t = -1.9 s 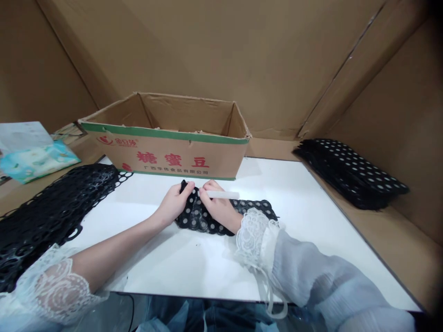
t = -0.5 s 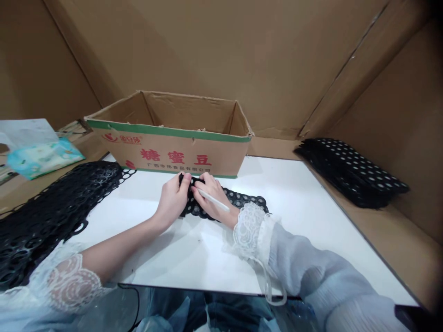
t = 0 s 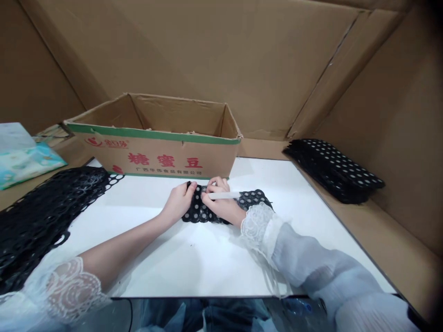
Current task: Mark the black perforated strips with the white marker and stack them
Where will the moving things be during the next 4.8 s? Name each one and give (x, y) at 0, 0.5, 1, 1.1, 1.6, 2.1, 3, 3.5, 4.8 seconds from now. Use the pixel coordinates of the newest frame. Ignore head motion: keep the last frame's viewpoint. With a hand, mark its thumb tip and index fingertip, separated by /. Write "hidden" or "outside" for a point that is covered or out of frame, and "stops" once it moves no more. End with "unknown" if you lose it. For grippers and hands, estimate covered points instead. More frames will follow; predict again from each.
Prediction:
white marker: (222, 196) (219, 201) (221, 201) (219, 201) (217, 202) (219, 202) (217, 206) (216, 207) (221, 195)
left hand: (197, 182)/(194, 195) (194, 183)/(191, 194) (192, 205)/(182, 207) (188, 206)/(180, 208) (189, 207)/(179, 207) (190, 205)/(187, 206) (190, 205)/(177, 206) (182, 220)/(175, 214) (185, 208)/(175, 209)
right hand: (205, 192)/(210, 198) (201, 199)/(208, 205) (200, 199)/(204, 206) (199, 199)/(204, 207) (197, 201)/(200, 208) (197, 200)/(202, 207) (197, 204)/(204, 211) (193, 207)/(200, 215) (198, 197)/(208, 204)

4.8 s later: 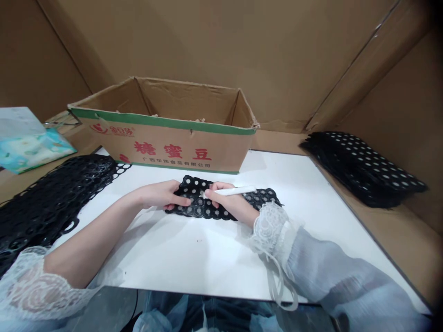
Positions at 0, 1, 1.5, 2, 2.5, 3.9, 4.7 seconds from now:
black perforated strip: (221, 202) (219, 205) (219, 202) (219, 204) (218, 204) (215, 207) (213, 209)
white marker: (230, 191) (228, 188) (228, 182) (227, 185) (230, 184) (225, 189) (226, 190)
left hand: (192, 203)/(182, 202) (204, 190)/(203, 194) (194, 184)/(198, 181) (196, 190)/(200, 186) (197, 188)/(197, 190) (202, 188)/(197, 196) (200, 198)/(191, 201)
right hand: (206, 192)/(217, 199) (210, 187)/(217, 193) (215, 180)/(215, 188) (211, 186)/(212, 188) (213, 186)/(219, 190) (209, 188)/(214, 193) (210, 196)/(216, 199)

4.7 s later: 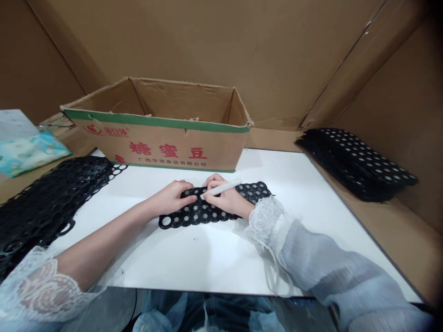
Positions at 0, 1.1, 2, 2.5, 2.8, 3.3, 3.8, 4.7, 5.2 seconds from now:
black perforated strip: (210, 207) (212, 202) (214, 204) (218, 199) (217, 196) (219, 197) (224, 194) (212, 199) (212, 202)
white marker: (221, 188) (221, 194) (226, 193) (221, 194) (230, 195) (223, 198) (217, 198) (236, 180) (238, 177)
left hand: (196, 196)/(188, 200) (192, 211)/(187, 183) (194, 202)/(187, 205) (193, 201)/(186, 203) (190, 194)/(185, 198) (192, 206)/(183, 206) (197, 210)/(196, 208) (188, 187)/(188, 189) (194, 186)/(191, 192)
right hand: (206, 195)/(213, 198) (208, 193)/(211, 196) (208, 199)/(214, 202) (206, 196)/(212, 201) (208, 198)/(216, 203) (204, 202)/(211, 207) (201, 202)/(208, 208) (217, 182)/(221, 186) (220, 177)/(222, 185)

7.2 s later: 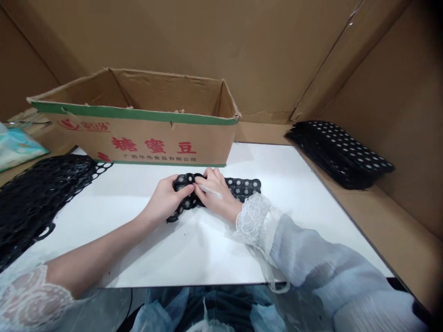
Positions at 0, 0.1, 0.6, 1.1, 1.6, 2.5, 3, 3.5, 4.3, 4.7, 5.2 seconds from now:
black perforated strip: (206, 189) (206, 186) (221, 186) (220, 188) (223, 187) (219, 189) (221, 189) (224, 184) (220, 188) (222, 187) (222, 185)
white marker: (210, 191) (213, 188) (233, 178) (239, 181) (238, 182) (238, 183) (237, 188) (234, 196) (240, 183) (249, 201) (236, 196)
left hand: (194, 185)/(190, 185) (196, 184)/(193, 185) (206, 177)/(202, 181) (205, 176)/(202, 181) (204, 182)/(203, 180) (204, 197)/(208, 186) (201, 195)/(198, 194) (209, 196)/(206, 196) (206, 189)/(203, 189) (205, 187)/(203, 179) (202, 195)/(205, 176)
right hand: (196, 183)/(199, 190) (198, 179)/(200, 185) (219, 176)/(221, 181) (218, 180)/(222, 188) (216, 181)/(221, 187) (224, 188)/(228, 199) (220, 187)/(224, 197) (216, 187)/(217, 189) (223, 187)/(225, 197) (229, 190)/(226, 202) (218, 193)/(222, 205)

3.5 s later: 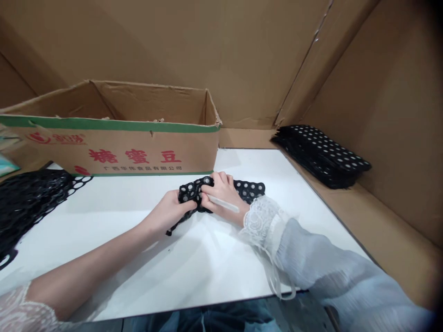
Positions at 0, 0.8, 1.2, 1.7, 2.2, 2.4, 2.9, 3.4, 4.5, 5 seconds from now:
black perforated strip: (211, 191) (206, 195) (208, 194) (209, 192) (211, 193) (216, 192) (212, 193) (212, 192) (206, 197) (205, 198)
white marker: (222, 203) (227, 189) (234, 207) (224, 203) (220, 203) (216, 212) (219, 199) (218, 204) (235, 185) (222, 193)
left hand: (195, 204)/(193, 205) (192, 197)/(190, 197) (191, 195)/(190, 187) (188, 204)/(191, 184) (189, 202)/(188, 195) (192, 207)/(190, 202) (187, 201)/(189, 189) (187, 203)/(190, 191) (195, 183)/(201, 182) (196, 189)/(197, 192)
right hand: (203, 194)/(205, 196) (210, 194)/(213, 204) (214, 197)/(212, 209) (204, 200)/(210, 213) (201, 201)/(207, 213) (198, 205)/(201, 210) (201, 199)/(210, 205) (200, 201)/(206, 205) (218, 177)/(225, 187) (206, 183)/(211, 192)

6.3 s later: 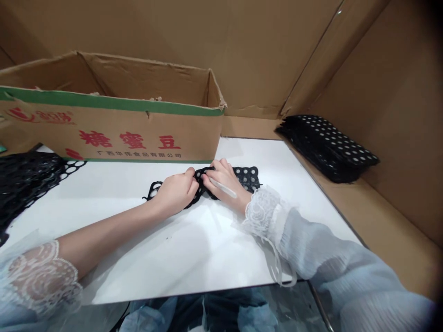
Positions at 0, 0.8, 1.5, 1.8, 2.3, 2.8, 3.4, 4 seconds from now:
black perforated strip: (202, 183) (202, 185) (201, 178) (198, 179) (195, 183) (195, 184) (192, 181) (192, 180)
white marker: (222, 188) (230, 187) (225, 187) (234, 196) (226, 186) (226, 185) (225, 200) (217, 187)
left hand: (193, 179)/(193, 181) (194, 188)/(193, 181) (193, 181)/(189, 182) (190, 180)/(187, 177) (194, 198)/(186, 188) (194, 195)/(183, 192) (195, 190)/(190, 191) (194, 188)/(183, 195)
right hand: (205, 175)/(209, 185) (209, 184)/(217, 193) (205, 179)/(210, 186) (211, 182)/(214, 191) (207, 188)/(214, 198) (207, 188)/(214, 199) (204, 191)/(204, 192) (196, 183)/(197, 187)

